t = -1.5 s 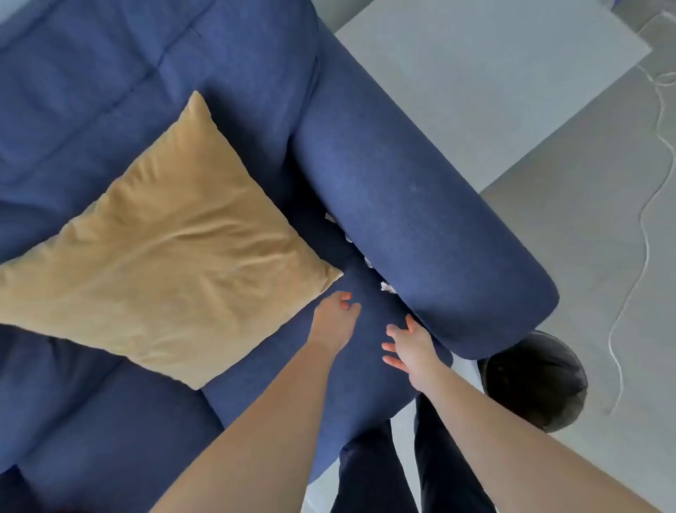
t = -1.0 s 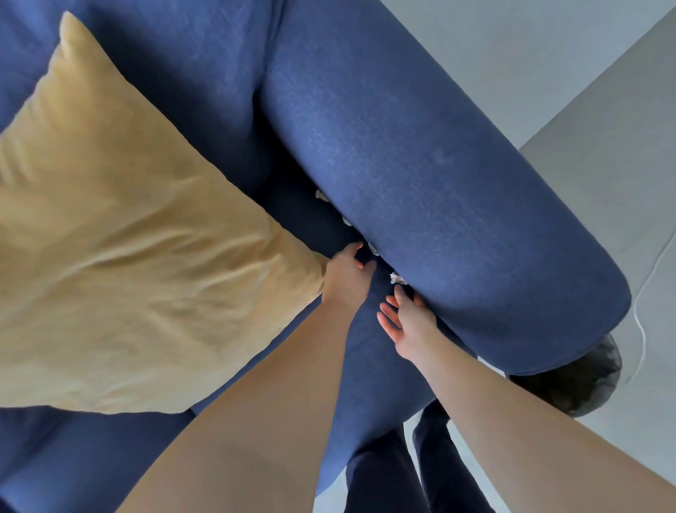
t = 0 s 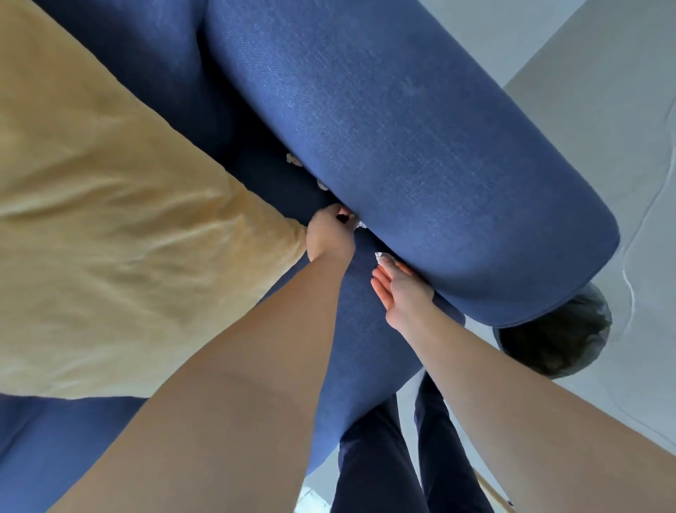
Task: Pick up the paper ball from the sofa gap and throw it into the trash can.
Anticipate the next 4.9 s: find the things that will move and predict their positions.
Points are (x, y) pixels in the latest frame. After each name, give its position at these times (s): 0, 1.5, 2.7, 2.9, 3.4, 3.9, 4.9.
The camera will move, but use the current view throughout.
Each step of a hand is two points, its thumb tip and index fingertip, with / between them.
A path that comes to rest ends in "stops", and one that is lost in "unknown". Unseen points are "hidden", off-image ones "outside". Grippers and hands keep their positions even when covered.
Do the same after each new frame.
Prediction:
crumpled white paper ball: (378, 256) (494, 298) stops
crumpled white paper ball: (360, 224) (508, 289) stops
crumpled white paper ball: (322, 185) (322, 185) (322, 185) (322, 185) (322, 185) (319, 182) (501, 356)
crumpled white paper ball: (294, 160) (294, 160) (294, 160) (294, 160) (294, 160) (291, 158) (448, 339)
left hand: (354, 217)/(354, 221) (593, 389)/(574, 367) (343, 272)/(335, 256) (313, 211)/(305, 194) (291, 166)/(283, 154) (293, 161)/(294, 157) (454, 341)/(451, 346)
right hand: (376, 256)/(379, 259) (674, 411)/(672, 394) (386, 303)/(393, 289) (348, 249)/(361, 239) (320, 200)/(323, 201) (317, 180)/(311, 187) (508, 366)/(518, 371)

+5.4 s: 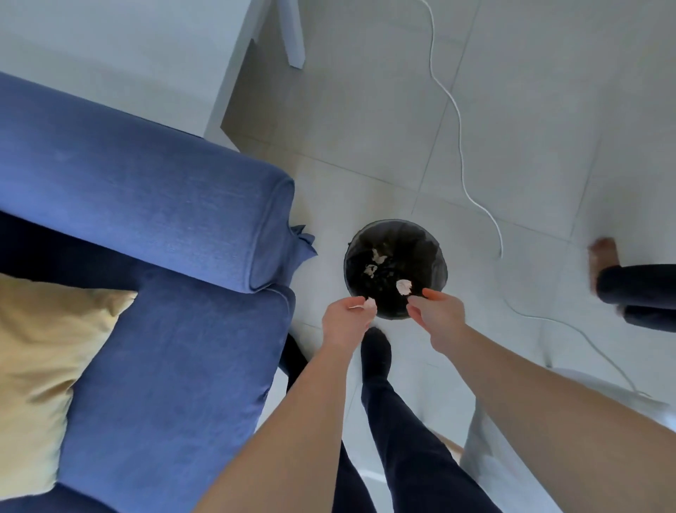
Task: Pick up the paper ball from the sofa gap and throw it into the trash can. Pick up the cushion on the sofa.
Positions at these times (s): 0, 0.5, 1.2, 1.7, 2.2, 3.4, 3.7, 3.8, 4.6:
yellow cushion: (42, 370) (42, 370) (42, 370) (42, 370) outside (63, 439) (93, 420) (100, 413) (86, 418)
left hand: (372, 307)/(371, 304) (360, 318)/(358, 311) (181, 352)/(177, 342) outside outside outside (15, 504)/outside (21, 497)/outside outside
right hand: (408, 296)/(418, 290) (407, 302)/(412, 293) (227, 326)/(230, 311) outside/(8, 328) outside (15, 399)/(51, 370) (62, 377)/(93, 355) (68, 372)/(110, 339) outside

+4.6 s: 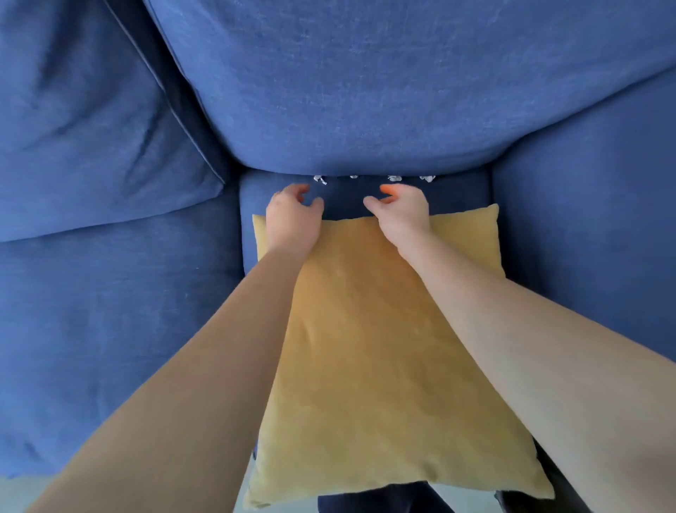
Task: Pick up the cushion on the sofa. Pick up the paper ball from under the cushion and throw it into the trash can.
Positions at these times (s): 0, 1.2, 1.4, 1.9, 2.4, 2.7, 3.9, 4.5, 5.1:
crumpled white paper ball: (320, 180) (312, 177) (309, 179) (407, 219) (622, 440) outside hidden hidden hidden
crumpled white paper ball: (354, 177) (364, 180) (365, 181) (457, 224) outside outside hidden hidden hidden
left hand: (314, 199)/(305, 184) (319, 171)/(317, 181) (314, 177)/(318, 186) (410, 220)/(405, 219) (625, 437)/(616, 434) outside outside (528, 332)/(516, 322) (399, 183)/(386, 179)
right hand: (369, 195)/(384, 185) (345, 176)/(352, 181) (359, 184)/(365, 188) (458, 238)/(454, 230) outside outside outside (646, 371)/(654, 337) (441, 184)/(448, 182)

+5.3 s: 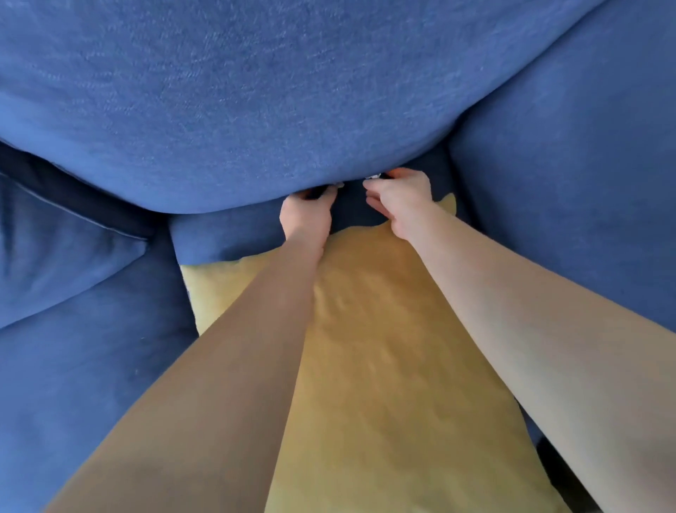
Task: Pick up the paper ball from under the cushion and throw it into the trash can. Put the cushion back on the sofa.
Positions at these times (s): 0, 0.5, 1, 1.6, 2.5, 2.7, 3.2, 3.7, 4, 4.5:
crumpled white paper ball: (339, 185) (340, 189) (341, 193) (530, 347) outside outside hidden hidden hidden hidden
crumpled white paper ball: (373, 177) (380, 178) (388, 179) (611, 351) outside outside hidden hidden hidden hidden
left hand: (335, 184)/(331, 192) (345, 171)/(329, 183) (347, 198)/(347, 198) (539, 354)/(534, 341) outside outside outside outside/(653, 495) (555, 472)/(527, 423) (267, 406)/(239, 372)
right hand: (363, 187)/(372, 177) (357, 177)/(367, 178) (393, 182)/(397, 181) (648, 377)/(638, 357) outside outside outside outside outside/(657, 462) (458, 384)/(496, 326)

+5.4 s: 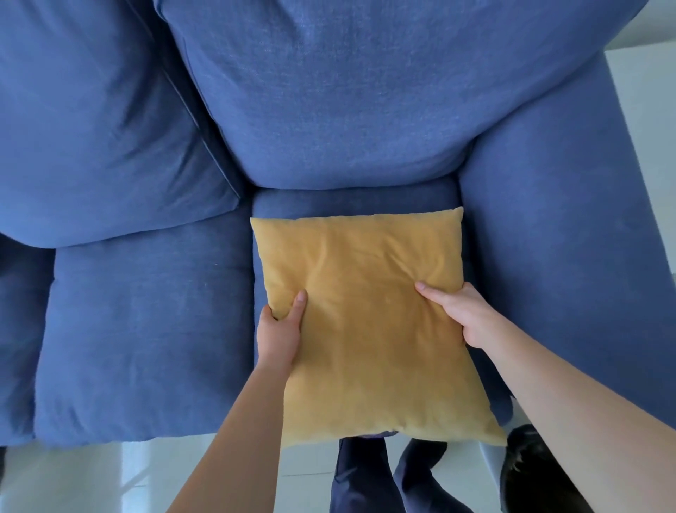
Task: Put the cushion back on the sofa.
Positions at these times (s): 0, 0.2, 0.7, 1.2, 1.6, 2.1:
yellow cushion: (370, 326) (370, 326) (370, 179) (354, 140) (354, 143) (354, 148)
left hand: (303, 289)/(288, 303) (305, 293)/(298, 307) (289, 196)/(274, 196) (283, 166)/(270, 168) (285, 167)/(272, 172) (277, 223)/(248, 223)
right hand: (410, 279)/(438, 282) (419, 279)/(441, 278) (443, 197)/(471, 174) (416, 165)/(448, 144) (413, 160)/(443, 145) (440, 185)/(486, 163)

